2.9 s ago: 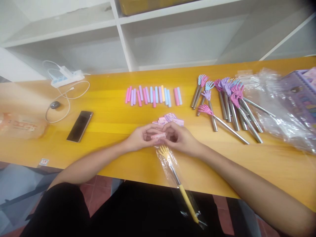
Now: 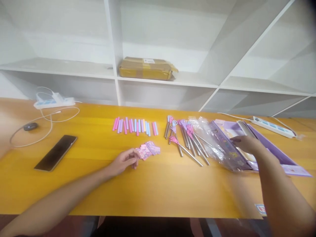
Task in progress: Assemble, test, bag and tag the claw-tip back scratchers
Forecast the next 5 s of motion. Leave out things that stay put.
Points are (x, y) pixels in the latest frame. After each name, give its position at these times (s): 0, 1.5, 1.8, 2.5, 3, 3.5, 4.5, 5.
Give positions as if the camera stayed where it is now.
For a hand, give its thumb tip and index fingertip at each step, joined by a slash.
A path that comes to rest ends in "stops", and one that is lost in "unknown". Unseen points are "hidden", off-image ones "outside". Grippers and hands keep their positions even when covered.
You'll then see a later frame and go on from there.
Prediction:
yellow-claw metal back scratcher: hidden hidden hidden hidden (191, 113) (189, 116) (136, 141) (134, 139)

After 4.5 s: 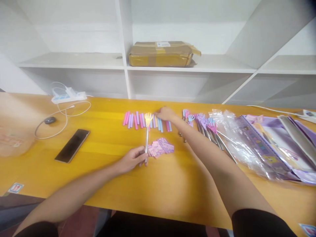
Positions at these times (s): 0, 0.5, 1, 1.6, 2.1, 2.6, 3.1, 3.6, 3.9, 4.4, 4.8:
yellow-claw metal back scratcher: (147, 137) (144, 134) (141, 130) (168, 150) (184, 143) (178, 147) (178, 149) (178, 150) (178, 151) (173, 155) (170, 151)
yellow handle sleeve: (157, 121) (157, 120) (146, 156) (147, 169) (149, 154) (149, 158) (147, 159) (146, 160) (146, 161) (148, 160) (145, 157)
left hand: (148, 154)/(147, 158) (147, 152)/(147, 157) (143, 149)/(143, 156) (152, 163)/(151, 171) (148, 156)/(153, 147) (150, 158)/(156, 152) (149, 159)/(153, 154) (149, 161)/(152, 158) (150, 162)/(151, 161) (150, 163)/(153, 160) (148, 159)/(151, 155)
right hand: (152, 113)/(158, 115) (154, 111)/(160, 115) (149, 136)/(153, 141) (169, 143)/(165, 152) (189, 136)/(186, 142) (183, 140)/(179, 148) (183, 144)/(178, 150) (182, 146)/(177, 151) (182, 147)/(178, 152) (174, 152)/(170, 157) (178, 147)/(177, 149)

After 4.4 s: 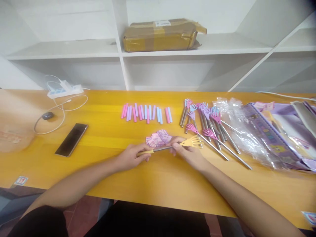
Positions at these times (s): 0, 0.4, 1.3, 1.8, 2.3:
yellow-claw metal back scratcher: (171, 147) (169, 143) (164, 152) (162, 153) (160, 146)
left hand: (149, 155)/(152, 152) (146, 152)/(149, 147) (148, 156)/(148, 153) (149, 158)/(150, 155) (147, 151)/(148, 147)
right hand: (172, 144)/(168, 148) (177, 139)/(176, 140) (173, 149)/(172, 150) (171, 152)/(170, 152) (169, 143)/(167, 139)

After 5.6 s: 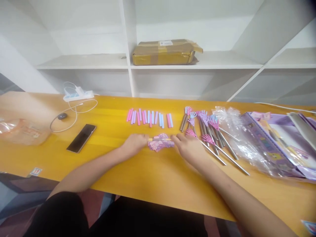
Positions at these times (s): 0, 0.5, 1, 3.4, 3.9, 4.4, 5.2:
yellow-claw metal back scratcher: (163, 140) (159, 143) (159, 145) (178, 136) (160, 152) (160, 151) (161, 149)
yellow handle sleeve: hidden (142, 141) (142, 142) (102, 126) (143, 150) stops
right hand: (180, 140)/(174, 140) (171, 145)/(171, 147) (167, 146)/(171, 148) (265, 146)/(258, 142) (173, 152)/(171, 155) (171, 153)/(172, 152) (171, 152)/(169, 149)

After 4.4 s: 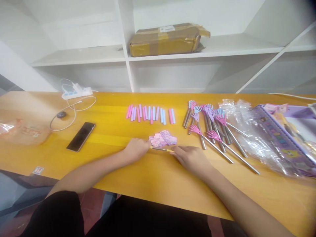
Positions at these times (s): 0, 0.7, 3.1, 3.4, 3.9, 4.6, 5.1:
yellow-claw metal back scratcher: (161, 149) (162, 148) (165, 131) (161, 138) (162, 144) stops
yellow handle sleeve: (144, 147) (144, 146) (146, 131) (144, 138) (146, 142) stops
left hand: (144, 145)/(145, 147) (144, 145)/(145, 147) (139, 129)/(140, 133) (145, 137)/(145, 139) (149, 141)/(150, 142) stops

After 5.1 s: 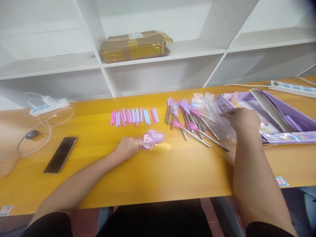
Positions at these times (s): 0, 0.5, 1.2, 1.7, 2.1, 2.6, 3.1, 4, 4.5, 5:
yellow-claw metal back scratcher: (150, 144) (149, 139) (146, 137) (177, 136) (174, 134) (175, 133) (171, 142) (167, 141) (166, 142) (162, 145)
yellow handle sleeve: (134, 145) (135, 144) (141, 149) (167, 153) (180, 149) (178, 150) (176, 159) hidden hidden hidden
clear plastic bag: (222, 118) (201, 100) (151, 135) (144, 136) (128, 117) (133, 124) (135, 144) (135, 134) (134, 138) (136, 138)
left hand: (137, 143)/(138, 146) (142, 142)/(141, 146) (150, 145)/(155, 147) (149, 148)/(150, 145) (127, 123)/(127, 126) (123, 128)/(124, 132) unknown
right hand: (218, 114)/(225, 116) (205, 105)/(202, 102) (158, 145)/(151, 142) (181, 131)/(174, 142) (168, 124)/(168, 135) (166, 127)/(160, 126) (156, 148)/(155, 148) (160, 139)/(162, 148) (159, 139)/(158, 147) (156, 142)/(153, 136)

